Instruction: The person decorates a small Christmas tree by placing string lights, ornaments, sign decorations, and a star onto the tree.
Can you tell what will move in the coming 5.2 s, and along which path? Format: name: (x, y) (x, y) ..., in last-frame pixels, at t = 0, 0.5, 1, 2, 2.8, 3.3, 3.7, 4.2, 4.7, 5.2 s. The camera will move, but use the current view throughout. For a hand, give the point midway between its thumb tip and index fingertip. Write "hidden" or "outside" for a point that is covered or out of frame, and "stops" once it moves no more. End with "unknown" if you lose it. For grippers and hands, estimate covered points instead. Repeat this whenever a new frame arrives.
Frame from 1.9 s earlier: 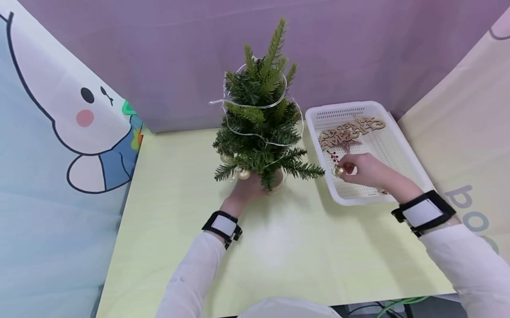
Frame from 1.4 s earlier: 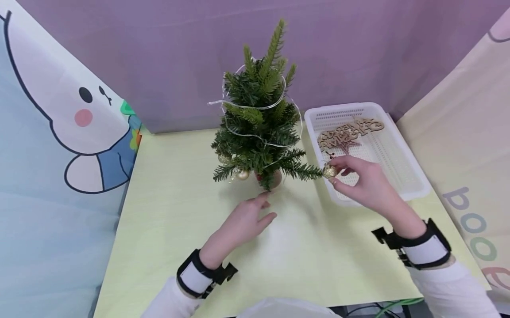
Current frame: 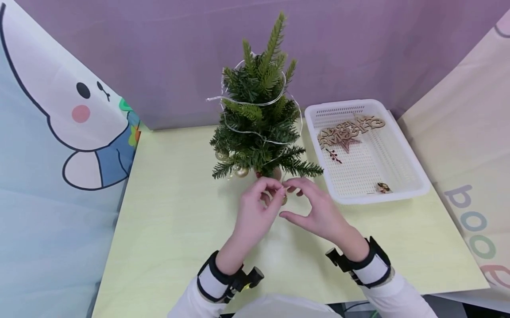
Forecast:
gold ball ornament: (282, 199) (284, 191) (294, 179) (293, 155) (295, 154) (289, 162) stops
left hand: (282, 191) (281, 174) (289, 165) (285, 145) (289, 151) (297, 196) (276, 189) (262, 181) (264, 177) (266, 182)
right hand: (281, 198) (282, 178) (294, 161) (298, 132) (296, 144) (304, 141) (327, 140) (353, 142) (380, 170) (387, 178)

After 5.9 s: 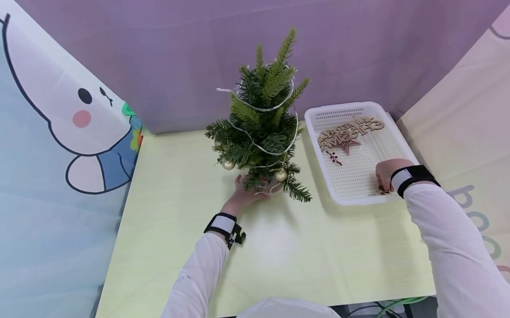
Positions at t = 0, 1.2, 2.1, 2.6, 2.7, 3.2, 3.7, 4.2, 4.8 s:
bow ornament with red berries and bell: hidden (335, 153) (285, 185) (279, 181) (283, 181) (281, 184) (271, 133) (266, 129) (264, 132)
left hand: (265, 189) (260, 206) (278, 184) (273, 188) (271, 185) (276, 180) (264, 133) (255, 126) (251, 134)

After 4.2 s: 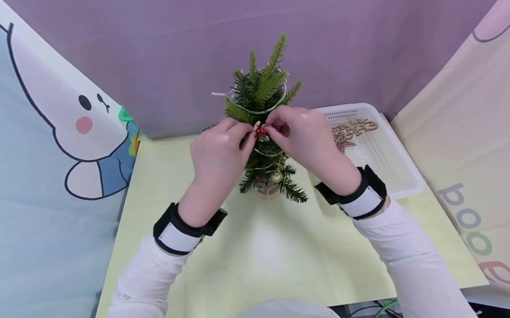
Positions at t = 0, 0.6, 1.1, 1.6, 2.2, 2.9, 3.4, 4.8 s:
red berry sprig: (328, 158) (328, 158) (328, 158) (328, 158) (328, 158) (326, 157) (325, 156) (371, 127)
left hand: (250, 128) (246, 137) (247, 131) (269, 190) (257, 208) (268, 192) stops
right hand: (266, 126) (267, 129) (270, 126) (320, 115) (329, 155) (329, 159) (331, 157) (306, 143)

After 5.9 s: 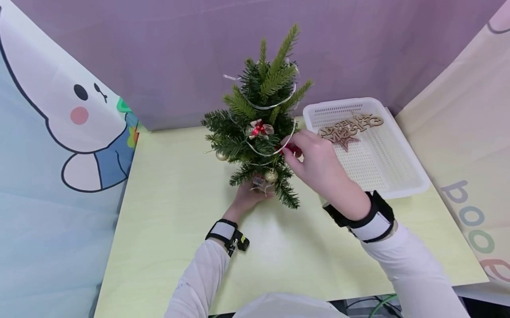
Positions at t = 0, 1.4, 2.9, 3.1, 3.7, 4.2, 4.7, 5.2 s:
small Christmas tree: (259, 125) (259, 124) (259, 123) (259, 122) (261, 121) (267, 122) (270, 122) (272, 124)
red berry sprig: (292, 151) (282, 153) (244, 138) stops
left hand: (268, 187) (269, 188) (256, 178) (260, 182) (249, 177) (248, 176) (250, 172) (250, 177)
right hand: (285, 150) (277, 149) (277, 171) (282, 174) (273, 175) (271, 180) (271, 184) (266, 183)

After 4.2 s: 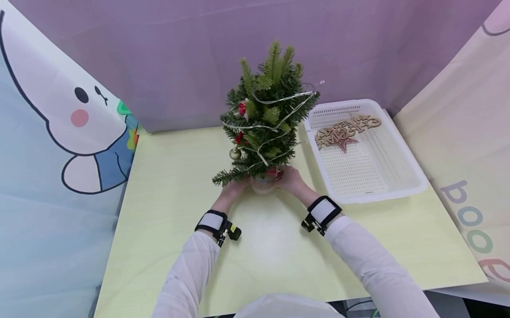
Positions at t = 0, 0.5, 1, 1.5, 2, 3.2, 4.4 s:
wooden Merry Christmas sign: (347, 130) (347, 130) (347, 130) (347, 130) (347, 130) (346, 131) (321, 193)
left hand: (247, 178) (249, 173) (249, 178) (247, 178) (259, 179) (249, 187) (269, 178)
right hand: (270, 181) (270, 185) (265, 184) (268, 188) (300, 175) (350, 132) (328, 209)

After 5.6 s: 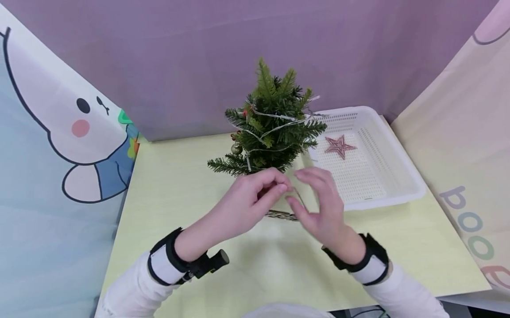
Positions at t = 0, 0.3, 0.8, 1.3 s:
wooden Merry Christmas sign: (282, 213) (283, 206) (285, 164) hidden
left hand: (286, 190) (273, 176) (246, 134) unknown
right hand: (289, 186) (305, 171) (329, 117) unknown

